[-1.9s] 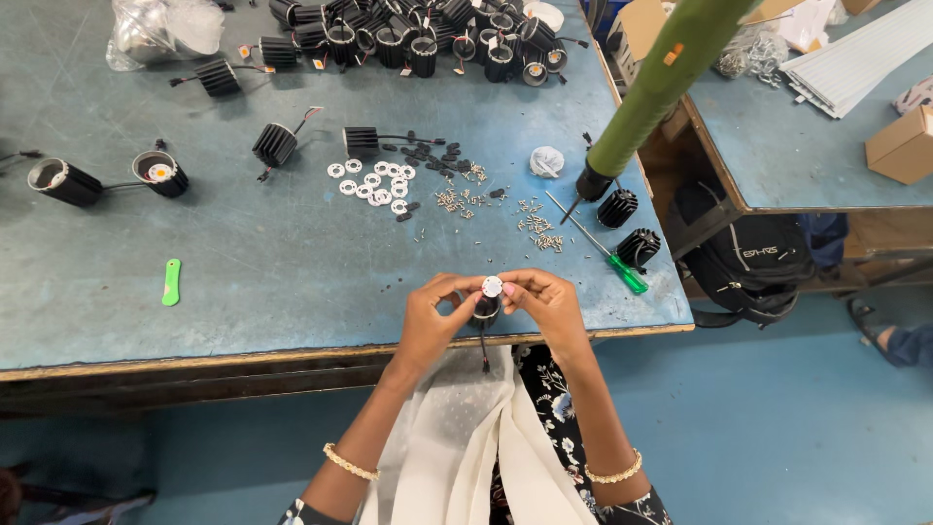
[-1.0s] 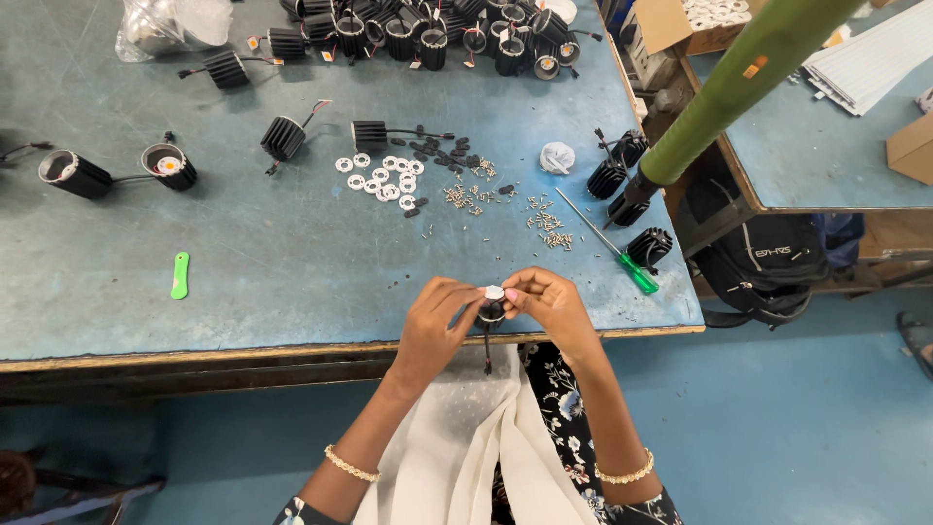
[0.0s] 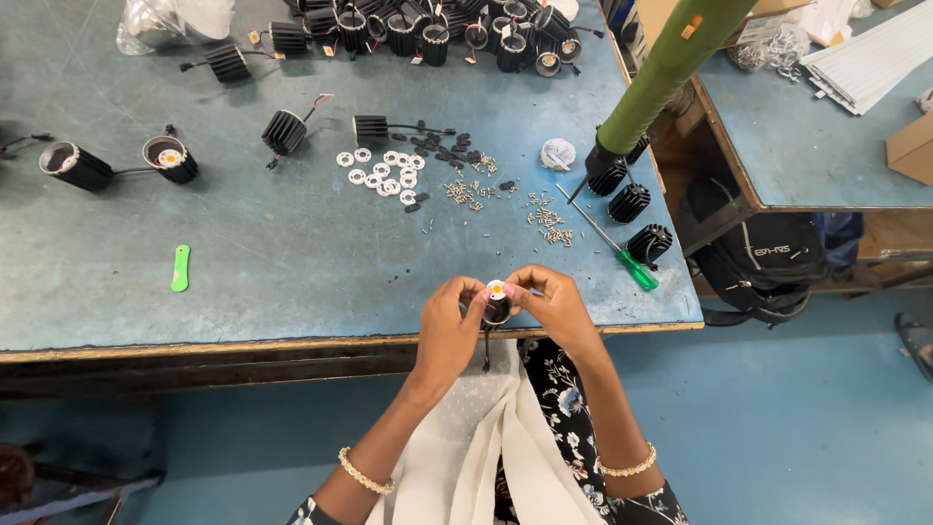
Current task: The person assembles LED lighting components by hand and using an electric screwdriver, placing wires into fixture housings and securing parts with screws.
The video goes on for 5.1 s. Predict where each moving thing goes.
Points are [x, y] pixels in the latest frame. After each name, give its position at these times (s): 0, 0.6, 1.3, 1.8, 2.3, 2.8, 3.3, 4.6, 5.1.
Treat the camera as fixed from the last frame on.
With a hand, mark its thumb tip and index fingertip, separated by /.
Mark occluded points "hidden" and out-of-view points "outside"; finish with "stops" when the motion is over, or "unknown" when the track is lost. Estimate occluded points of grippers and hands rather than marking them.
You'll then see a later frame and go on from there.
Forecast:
black finned lamp housing: [496, 311] [496, 311] [491, 312] [492, 317] [499, 317] [506, 313] [520, 309] [538, 335] [504, 316]
white round LED module: [497, 290] [497, 305] [494, 313] [491, 316] [495, 317] [495, 312] [499, 314] [523, 335] [495, 319]
left hand: [487, 293]/[481, 293] [488, 306]/[483, 303] [499, 336]/[488, 301] [484, 341]/[493, 314] [483, 340]/[497, 315] [486, 348]/[493, 317] [500, 347]/[498, 319] [519, 370]/[509, 344] [501, 347]/[499, 319]
right hand: [508, 289]/[506, 290] [507, 302]/[502, 301] [499, 307]/[505, 306] [498, 309]/[503, 307] [505, 304]/[501, 309] [530, 335]/[525, 332] [495, 349]/[499, 339] [518, 357]/[518, 339] [507, 347]/[514, 305]

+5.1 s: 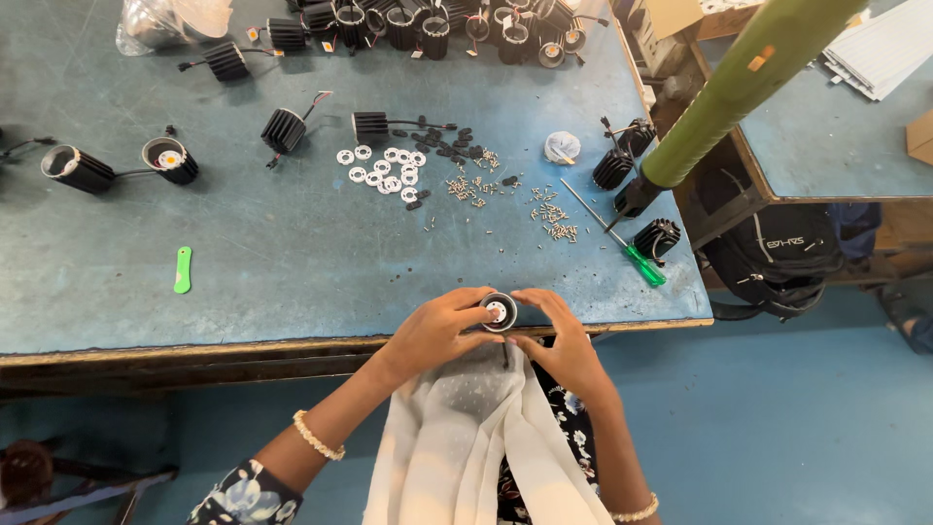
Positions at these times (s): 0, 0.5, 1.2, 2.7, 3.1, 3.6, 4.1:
left hand: [501, 341]/[500, 312] [497, 342]/[498, 311] [499, 347]/[500, 319] [501, 344]/[495, 319] [481, 339]/[488, 316] [501, 339]/[496, 310] [500, 341]/[501, 314]

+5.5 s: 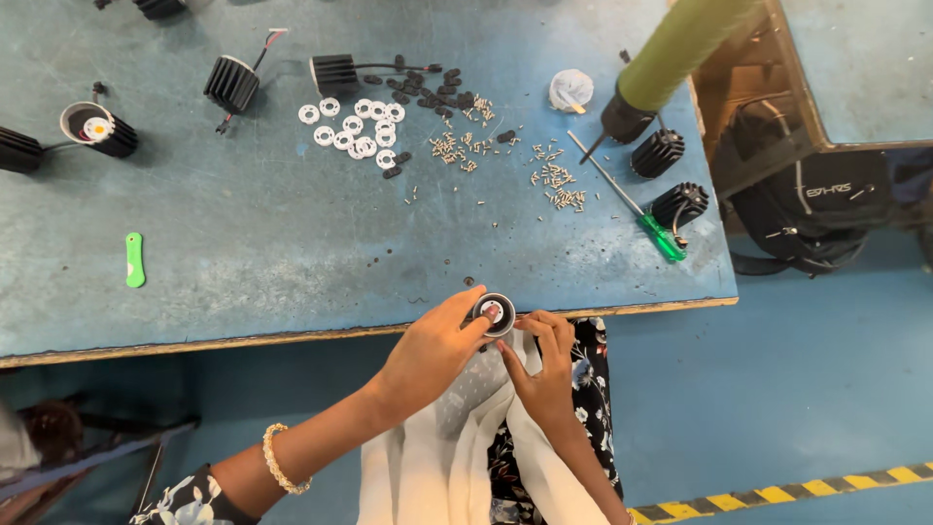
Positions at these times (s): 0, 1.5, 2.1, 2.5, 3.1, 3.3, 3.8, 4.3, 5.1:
green electric screwdriver: [678, 50] [678, 50] [678, 50] [678, 50] [678, 50] [678, 50] outside outside outside
right hand: [500, 343]/[518, 323] [483, 159]/[489, 157] [530, 168]/[532, 164] [468, 156]/[470, 148] [497, 185]/[498, 182] [557, 202]/[553, 197] [578, 162]/[576, 157] [576, 175]/[587, 177] [606, 231]/[625, 235]

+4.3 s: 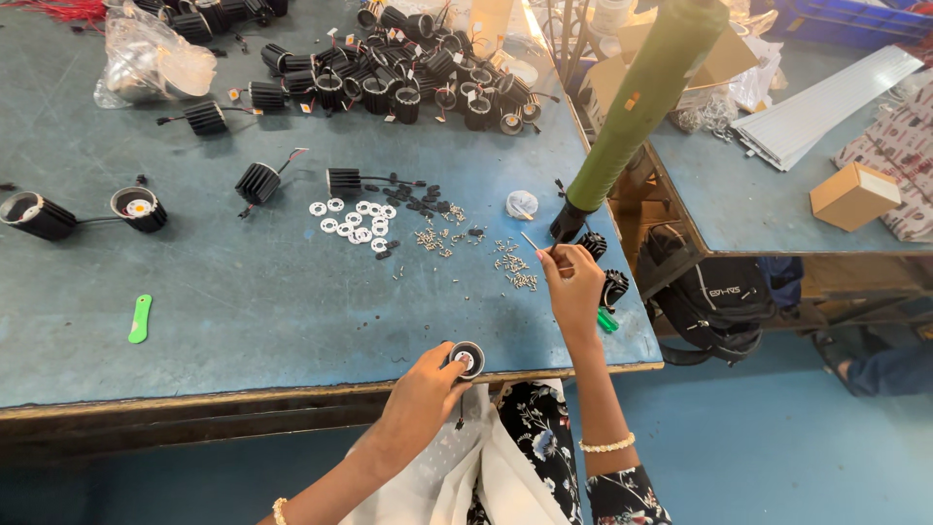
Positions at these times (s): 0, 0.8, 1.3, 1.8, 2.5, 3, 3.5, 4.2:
green electric screwdriver: [636, 114] [688, 148] [609, 129] [592, 97] [628, 98] [668, 106] [657, 123] [629, 264]
right hand: [539, 252]/[547, 255] [564, 294]/[578, 297] [512, 272]/[526, 272] [491, 247]/[504, 248] [514, 239]/[527, 242] [538, 257]/[553, 255] [574, 239]/[583, 179] [671, 279]/[624, 252]

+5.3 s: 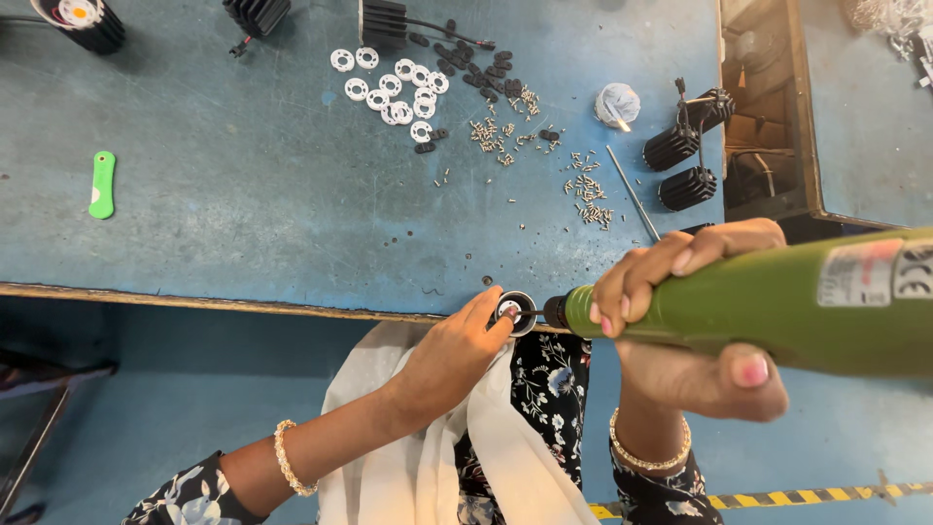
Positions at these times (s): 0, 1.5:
black finned lamp housing: [513, 314] [505, 275]
white round LED module: [509, 312] [505, 271]
green electric screwdriver: [765, 302] outside
left hand: [487, 339]/[508, 308] [506, 206]/[501, 183]
right hand: [762, 363]/[696, 260] outside/[847, 285]

